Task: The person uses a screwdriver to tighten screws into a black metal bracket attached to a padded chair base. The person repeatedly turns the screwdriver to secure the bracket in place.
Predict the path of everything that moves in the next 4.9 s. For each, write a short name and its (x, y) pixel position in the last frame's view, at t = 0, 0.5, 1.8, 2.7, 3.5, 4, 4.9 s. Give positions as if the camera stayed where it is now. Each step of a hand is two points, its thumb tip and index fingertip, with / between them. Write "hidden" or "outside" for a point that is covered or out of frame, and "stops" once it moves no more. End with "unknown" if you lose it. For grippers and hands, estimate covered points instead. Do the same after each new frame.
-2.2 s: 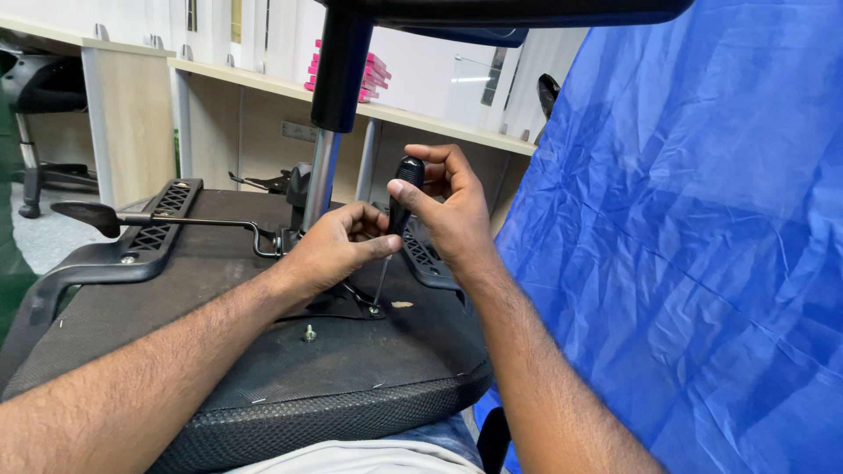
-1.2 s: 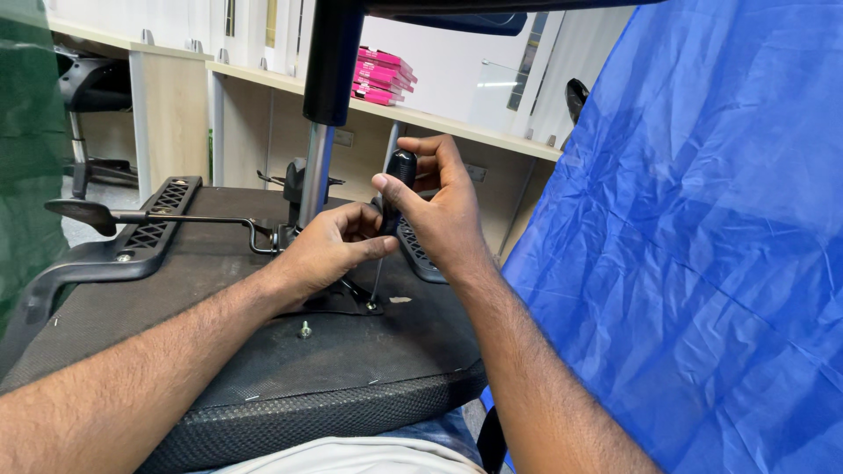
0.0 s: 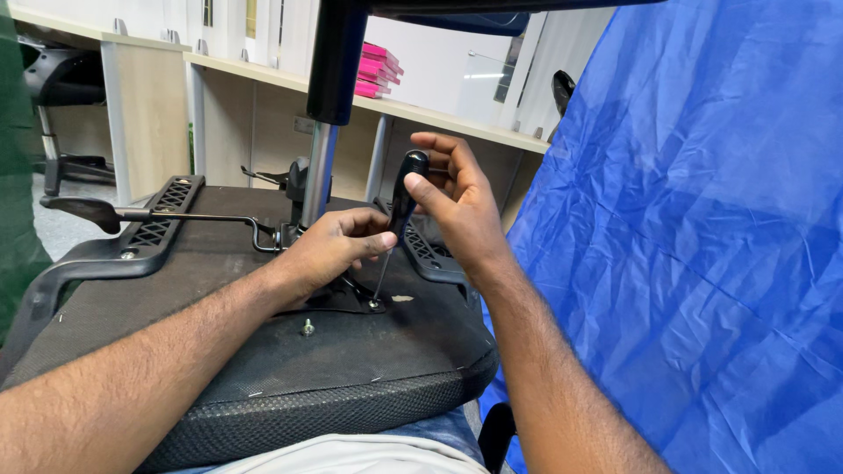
black-handled screwdriver: (402, 208) (408, 211) (400, 207) (399, 201) (414, 205) (423, 209) (409, 213)
left hand: (393, 235)/(394, 234) (396, 239)/(395, 229) (391, 240)/(384, 227) (385, 229)/(388, 222) (402, 234)/(405, 230) (401, 233)/(412, 235) (414, 246)/(402, 225)
right hand: (409, 178)/(415, 141) (401, 181)/(414, 150) (396, 178)/(415, 148) (415, 178)/(411, 132) (437, 176)/(426, 139) (431, 180)/(442, 147) (389, 182)/(437, 157)

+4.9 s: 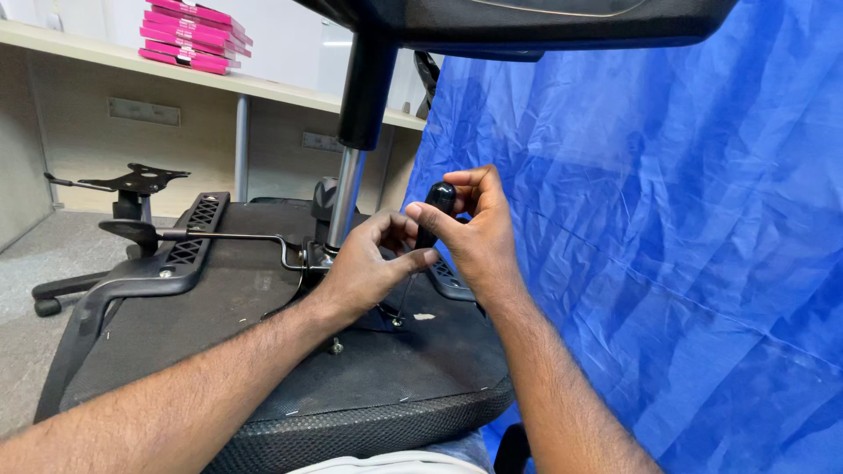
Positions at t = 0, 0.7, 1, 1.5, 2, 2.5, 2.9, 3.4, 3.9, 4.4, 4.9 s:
black-handled screwdriver: (427, 233) (415, 226) (412, 228) (412, 237) (409, 239) (408, 234) stops
left hand: (431, 260)/(416, 242) (410, 242)/(417, 239) (411, 245)/(412, 240) (403, 257)/(409, 250) (401, 259)/(403, 254) (401, 261)/(403, 256) (400, 253)/(406, 254) (407, 258)/(408, 255) (409, 256)/(412, 254) (408, 263)/(409, 265) (411, 260)/(412, 268)
right hand: (413, 209)/(448, 185) (432, 209)/(422, 166) (421, 211)/(423, 170) (409, 213)/(432, 181) (404, 217)/(427, 181) (420, 220)/(423, 180) (413, 221)/(426, 181) (412, 214)/(429, 173) (413, 216)/(425, 175) (415, 215)/(419, 171) (412, 219)/(426, 174)

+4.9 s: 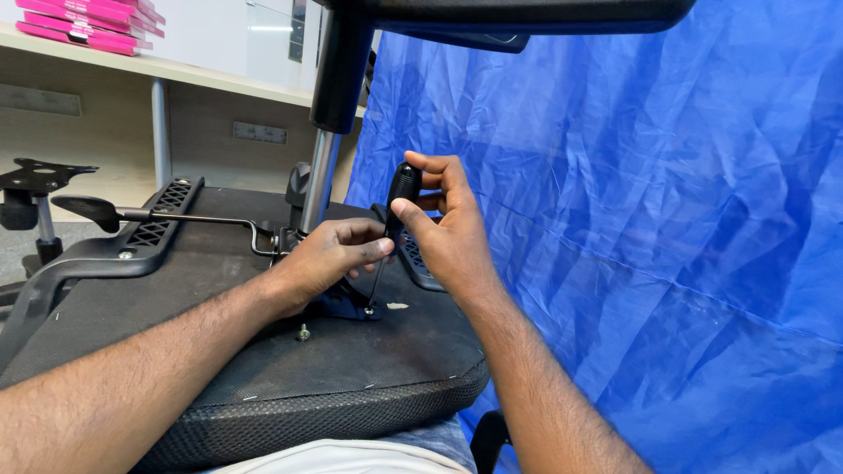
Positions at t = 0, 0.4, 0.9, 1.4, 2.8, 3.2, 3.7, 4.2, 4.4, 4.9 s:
right hand: (395, 202)/(408, 158) (385, 203)/(409, 165) (402, 194)/(401, 157) (391, 199)/(394, 158) (404, 197)/(405, 155) (392, 194)/(404, 159) (409, 200)/(411, 157) (404, 197)/(415, 159) (411, 196)/(403, 151) (397, 201)/(414, 161)

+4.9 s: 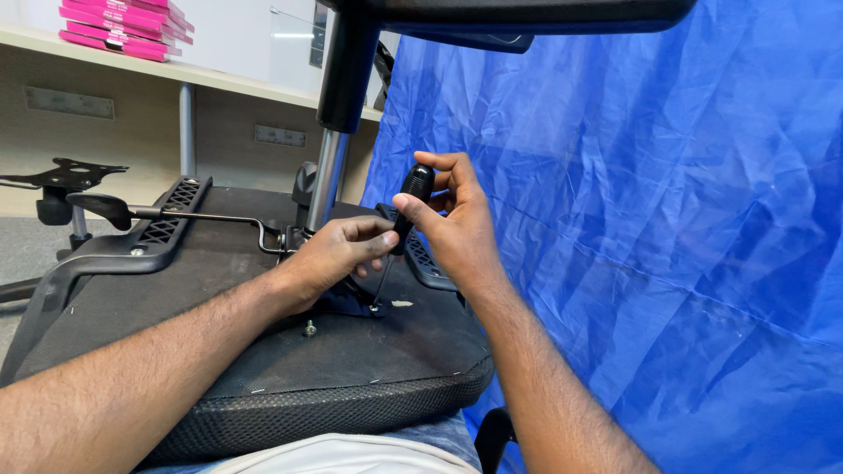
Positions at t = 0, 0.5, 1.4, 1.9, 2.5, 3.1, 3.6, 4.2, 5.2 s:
black-handled screwdriver: (404, 219) (398, 212) (402, 217) (397, 218) (385, 215) (389, 222) (393, 213) (393, 217) (401, 212)
left hand: (395, 238)/(403, 242) (390, 233)/(399, 245) (394, 241)/(396, 238) (388, 240)/(393, 233) (378, 239)/(391, 244) (391, 249)/(388, 245) (384, 234)/(393, 253) (390, 241)/(390, 240) (394, 244)/(401, 248)
right hand: (398, 199)/(415, 159) (410, 201)/(404, 150) (403, 199)/(415, 160) (397, 197)/(411, 161) (400, 197)/(397, 157) (375, 199)/(401, 165) (409, 200)/(404, 150) (391, 198)/(405, 158) (414, 199)/(416, 152)

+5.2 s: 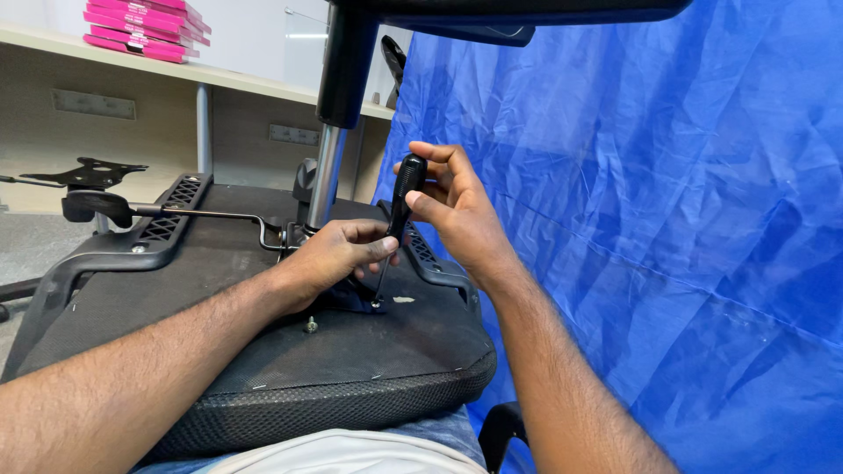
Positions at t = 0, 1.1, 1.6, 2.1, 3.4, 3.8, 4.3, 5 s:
right hand: (412, 196)/(415, 148) (413, 200)/(411, 148) (391, 205)/(419, 161) (409, 200)/(412, 149) (396, 203)/(415, 152) (401, 198)/(416, 157) (411, 196)/(418, 158) (399, 196)/(416, 158)

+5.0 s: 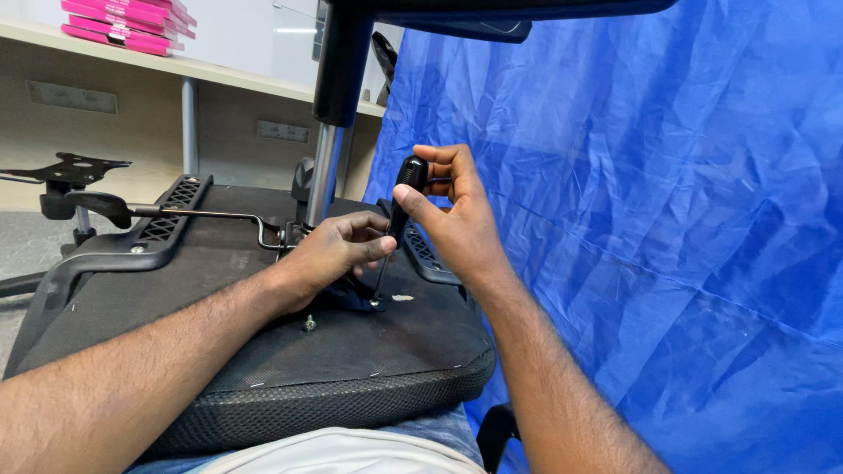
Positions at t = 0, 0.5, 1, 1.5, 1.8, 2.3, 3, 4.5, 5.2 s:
right hand: (400, 193)/(417, 154) (406, 198)/(412, 142) (386, 204)/(407, 155) (411, 197)/(412, 136) (408, 195)/(413, 142) (397, 195)/(419, 150) (418, 190)/(419, 144) (398, 197)/(409, 142) (385, 201)/(418, 155)

